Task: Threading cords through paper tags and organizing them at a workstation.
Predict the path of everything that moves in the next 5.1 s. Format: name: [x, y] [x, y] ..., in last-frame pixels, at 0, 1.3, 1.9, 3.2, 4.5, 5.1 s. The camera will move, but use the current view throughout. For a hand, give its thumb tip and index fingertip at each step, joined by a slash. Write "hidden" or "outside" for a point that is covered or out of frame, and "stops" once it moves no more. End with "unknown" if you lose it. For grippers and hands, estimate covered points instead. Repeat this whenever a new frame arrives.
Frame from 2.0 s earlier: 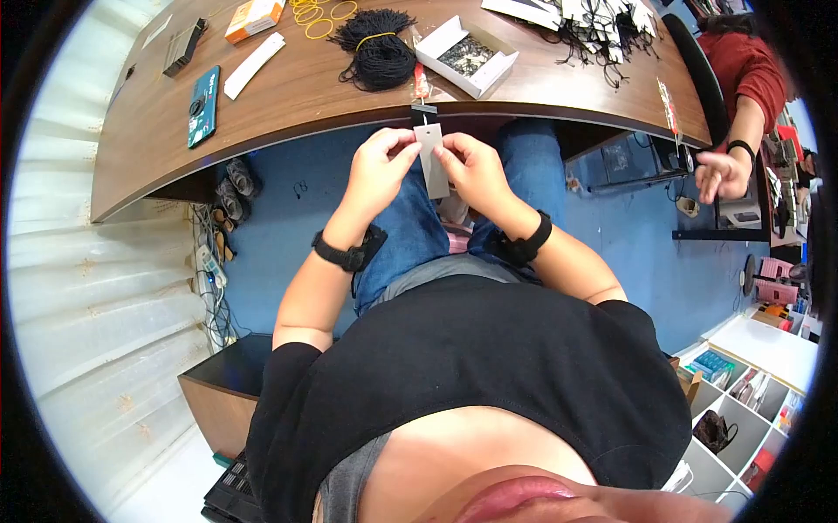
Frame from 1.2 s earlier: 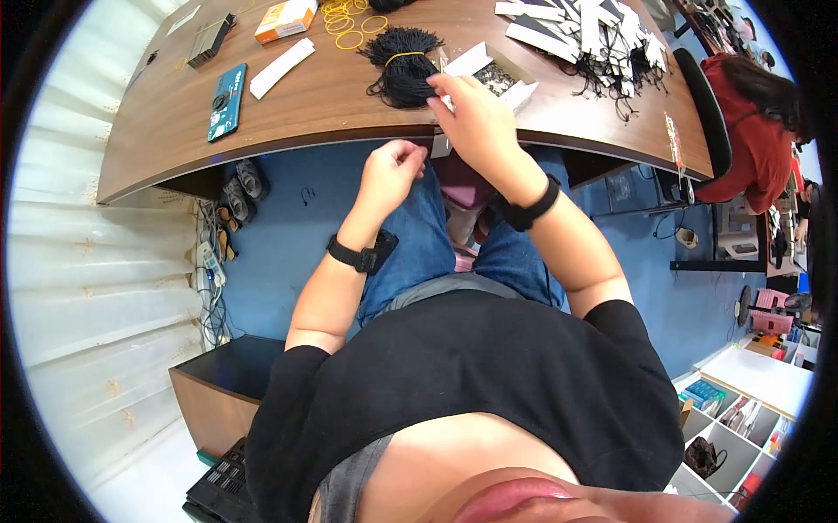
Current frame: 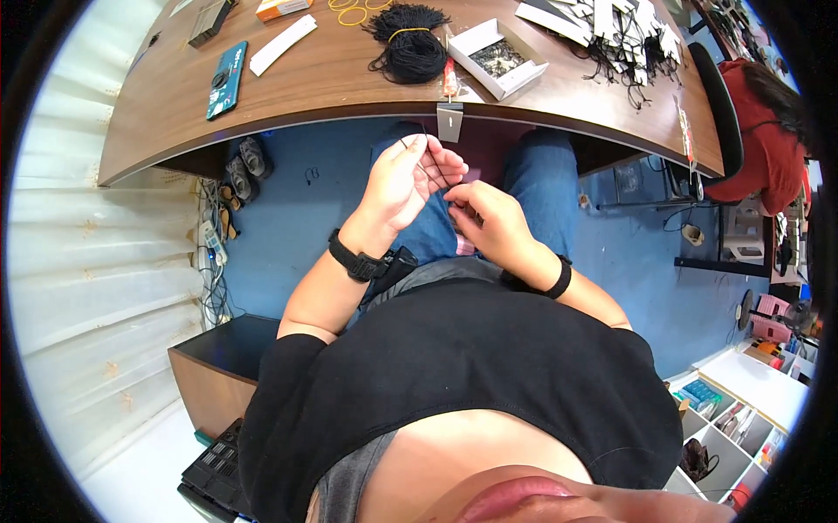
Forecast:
thin black cord: [433, 173] [459, 138] [461, 142] [450, 150] [459, 160] [454, 163]
left hand: [419, 135]/[437, 143] [452, 154]/[463, 164] [453, 154]/[463, 157] [438, 158]/[445, 160] [450, 171]/[449, 173] [451, 173]/[445, 182]
right hand: [453, 215]/[453, 200] [458, 142]/[441, 147] [510, 81]/[506, 72] [479, 135]/[475, 132] [470, 168]/[467, 174] [468, 169]/[456, 142]

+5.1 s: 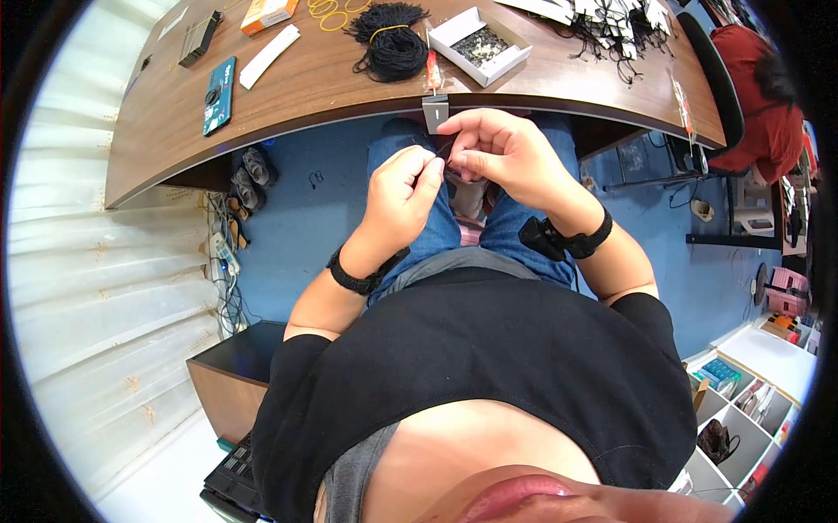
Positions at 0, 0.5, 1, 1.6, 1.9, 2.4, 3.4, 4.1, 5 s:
thin black cord: [443, 154] [448, 149] [447, 153] [441, 160] [444, 159] [448, 148] [432, 171] [456, 175] [450, 171]
left hand: [440, 165]/[436, 174] [444, 156]/[446, 147] [444, 159]/[445, 155] [445, 166]/[445, 162] [442, 163]/[442, 163] [436, 157]/[439, 145] [442, 177]/[446, 168] stops
right hand: [456, 159]/[442, 133] [463, 150]/[462, 148] [469, 152]/[460, 128] [464, 163]/[462, 157] [468, 158]/[456, 135] [475, 149]/[474, 137] [453, 166]/[456, 157] [462, 164]/[462, 170] [460, 176]/[463, 167]

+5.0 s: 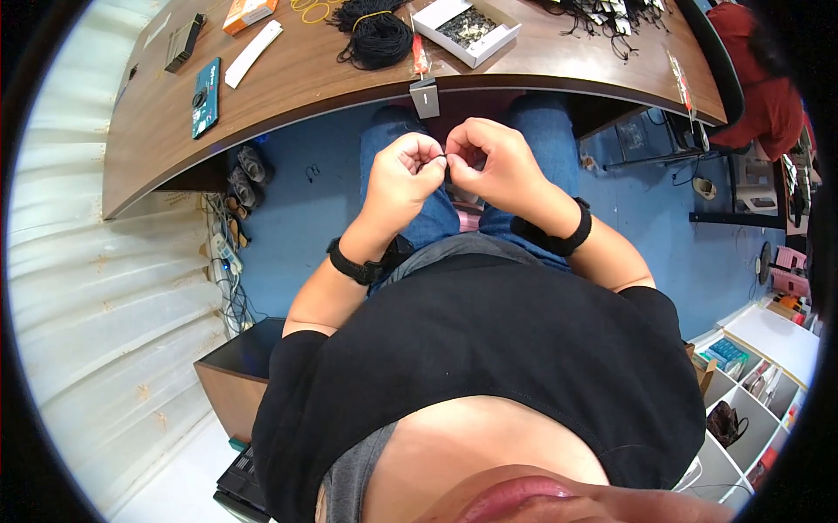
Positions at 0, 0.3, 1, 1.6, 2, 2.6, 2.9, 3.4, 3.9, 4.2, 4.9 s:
thin black cord: [441, 157] [439, 164] [444, 162] [454, 150] [442, 157] [455, 144] [427, 152] [433, 142] [428, 109] [435, 120] [432, 122]
left hand: [444, 161]/[441, 156] [434, 149]/[438, 151] [438, 158]/[445, 157] [446, 157]/[449, 152] [442, 162]/[448, 159] [415, 152]/[418, 154] [430, 148]/[433, 153] [427, 141]/[431, 135] [413, 117]/[414, 115] [433, 127]/[435, 123] [429, 126]/[433, 124]
right hand: [451, 161]/[454, 152] [452, 154]/[452, 144] [463, 158]/[469, 154] [475, 149]/[470, 145] [457, 166]/[456, 147] [499, 143]/[502, 136] [437, 166]/[425, 141] [444, 149]/[443, 141] [440, 108]/[442, 112] [440, 135]/[438, 143] [444, 141]/[445, 133]

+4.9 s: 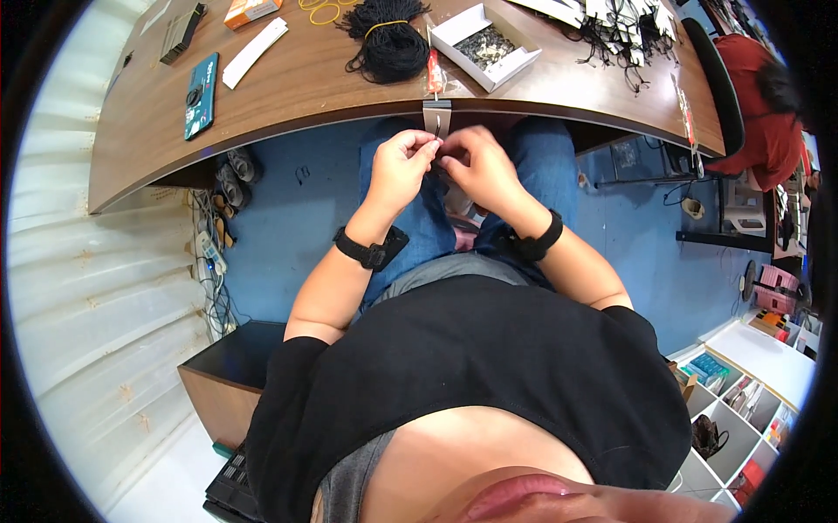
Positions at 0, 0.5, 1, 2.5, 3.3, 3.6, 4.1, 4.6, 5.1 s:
light gray paper tag: [437, 123] [428, 127] [430, 127] [434, 157] [434, 160] [440, 165] [464, 171] [466, 179] [455, 238]
black paper tag: hidden [431, 117] [430, 119] [436, 154] hidden hidden hidden hidden [465, 229]
thin black cord: [439, 140] [443, 134] [441, 134] [452, 133] [420, 167] [420, 171] [447, 155] [458, 162] [476, 154]
left hand: [435, 144]/[439, 141] [439, 145]/[442, 143] [438, 144]/[443, 143] [413, 171]/[415, 175] [414, 164]/[436, 165] [417, 169]/[445, 163] [421, 172]/[429, 158] [448, 169]/[453, 163] [472, 191]/[470, 143]
right hand: [449, 160]/[450, 152] [455, 133]/[447, 119] [451, 131]/[450, 121] [468, 132]/[439, 126] [430, 184]/[423, 163] [438, 194]/[425, 170] [462, 159]/[462, 152] [473, 172]/[468, 165] [485, 154]/[479, 165]

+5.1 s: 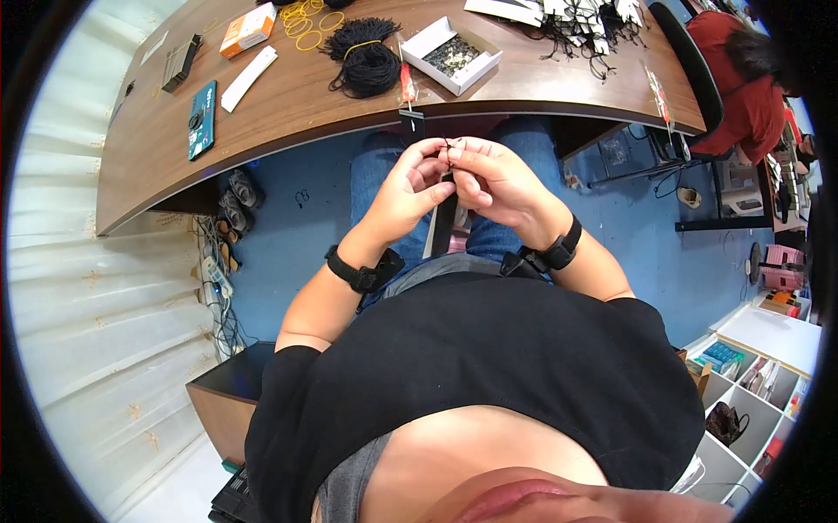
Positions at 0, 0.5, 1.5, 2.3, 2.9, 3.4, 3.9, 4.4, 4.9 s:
light gray paper tag: [433, 229] [425, 172] hidden hidden hidden hidden hidden hidden hidden
thin black cord: [448, 152] [475, 141] hidden hidden hidden hidden hidden hidden hidden
light gray paper tag: hidden hidden [248, 73] [259, 85] [420, 164] [411, 137] [411, 125] stops
thin black cord: hidden hidden hidden hidden hidden hidden hidden [396, 160] [408, 173]
stack of white paper tags: [249, 77] [249, 77] [249, 77] [262, 88] stops
left hand: [449, 186]/[444, 144] [439, 185]/[437, 145] [256, 100]/[233, 86] [252, 105]/[230, 92] [396, 172]/[392, 153] [405, 129]/[399, 126] [401, 153]/[410, 154] [378, 132]/[402, 130] [386, 129]/[401, 133]
right hand: [456, 150]/[451, 161] [507, 118]/[496, 119] [542, 50]/[559, 25] [531, 77]/[529, 64] [420, 163]/[419, 165] [427, 136]/[436, 134] [393, 87]/[397, 87] [419, 204]/[423, 201] [436, 225]/[436, 217]

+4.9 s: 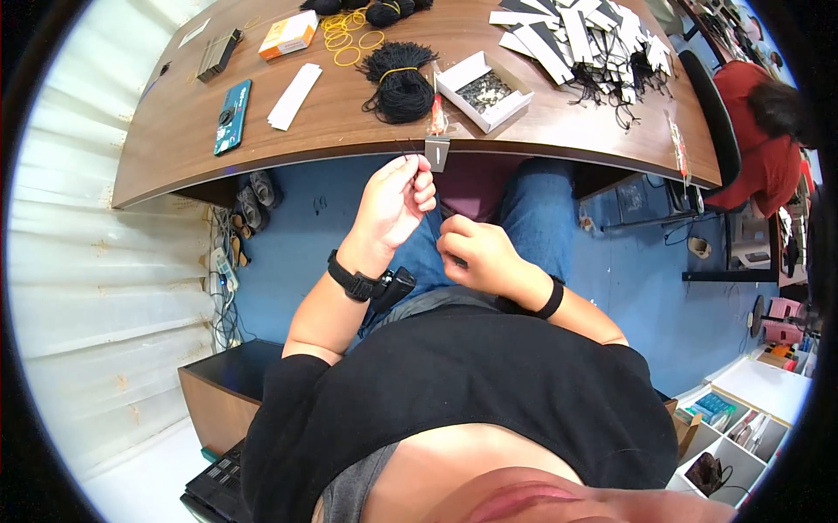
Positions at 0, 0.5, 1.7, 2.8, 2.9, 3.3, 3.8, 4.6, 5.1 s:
thin black cord: [427, 203] [432, 177] [433, 175] [441, 193] [439, 190] [440, 193] [441, 208] [441, 188] [433, 201]
left hand: [412, 157]/[425, 163] [435, 180]/[447, 196] [435, 181]/[444, 194] [443, 196]/[448, 215] [443, 196]/[448, 217] [443, 201]/[442, 225] [441, 210]/[429, 238] [425, 193]/[430, 185] [423, 180]/[432, 186]
right hand: [447, 256]/[449, 249] [492, 102]/[494, 92] [464, 172]/[452, 156] [447, 203]/[448, 203] [447, 196]/[448, 195] [459, 182]/[450, 162] [471, 203]/[459, 191] [459, 197]/[461, 188] [458, 205]/[464, 205]

